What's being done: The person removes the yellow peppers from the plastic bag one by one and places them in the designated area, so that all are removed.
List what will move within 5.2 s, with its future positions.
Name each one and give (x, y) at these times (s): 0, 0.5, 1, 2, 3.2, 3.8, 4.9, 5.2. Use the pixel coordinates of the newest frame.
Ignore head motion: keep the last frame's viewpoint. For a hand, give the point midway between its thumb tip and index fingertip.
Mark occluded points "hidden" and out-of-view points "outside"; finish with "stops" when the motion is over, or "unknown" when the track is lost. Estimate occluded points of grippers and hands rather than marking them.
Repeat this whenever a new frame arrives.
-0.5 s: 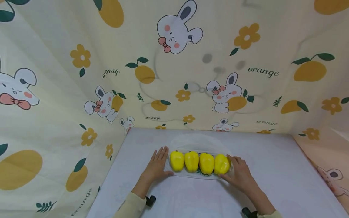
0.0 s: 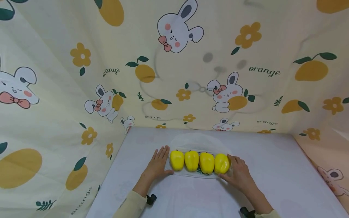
yellow bell pepper: (222, 163) (223, 164) (226, 162) (239, 146) (237, 144) stops
right hand: (226, 165) (227, 165) (230, 162) (245, 147) (242, 144) (243, 142) (228, 154) (222, 158)

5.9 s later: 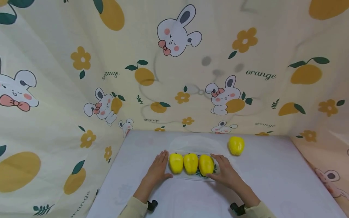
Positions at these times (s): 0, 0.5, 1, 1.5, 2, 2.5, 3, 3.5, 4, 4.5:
yellow bell pepper: (206, 165) (206, 165) (207, 166) (207, 167) (210, 168) (220, 165) (235, 160) (246, 156) (251, 153) (254, 150)
right hand: (211, 165) (210, 166) (211, 166) (211, 167) (214, 169) (225, 166) (240, 162) (251, 157) (256, 154) (258, 151)

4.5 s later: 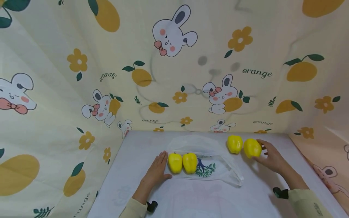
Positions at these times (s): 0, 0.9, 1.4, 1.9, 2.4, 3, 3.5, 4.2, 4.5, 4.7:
right hand: (257, 149) (255, 146) (254, 145) (254, 146) (254, 146) (249, 145) (239, 149) (221, 154) (215, 156) (211, 155)

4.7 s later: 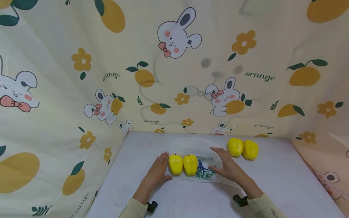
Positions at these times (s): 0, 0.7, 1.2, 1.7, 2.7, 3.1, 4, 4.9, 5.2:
yellow bell pepper: (190, 165) (190, 165) (190, 165) (190, 165) (192, 167) (195, 167) (212, 164) (230, 162) (236, 161)
right hand: (212, 158) (199, 163) (195, 165) (195, 165) (197, 167) (201, 166) (217, 165) (236, 163) (242, 162)

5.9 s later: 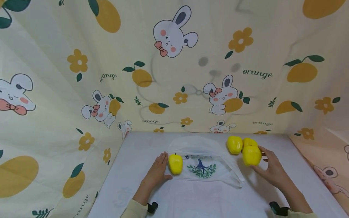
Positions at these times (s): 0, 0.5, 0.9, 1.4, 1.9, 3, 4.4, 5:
yellow bell pepper: (251, 156) (260, 153) (265, 150) stops
right hand: (257, 157) (265, 153) (271, 151) (272, 148) (273, 149) (271, 147) (267, 146) (252, 147)

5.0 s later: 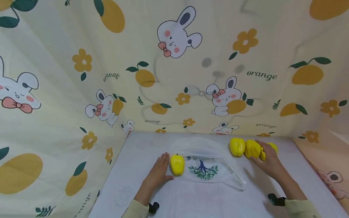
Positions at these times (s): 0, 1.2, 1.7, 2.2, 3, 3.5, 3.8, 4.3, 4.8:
right hand: (255, 149) (223, 156) (213, 160) (201, 162) (189, 165) (184, 165) (183, 165) (182, 164) (185, 165)

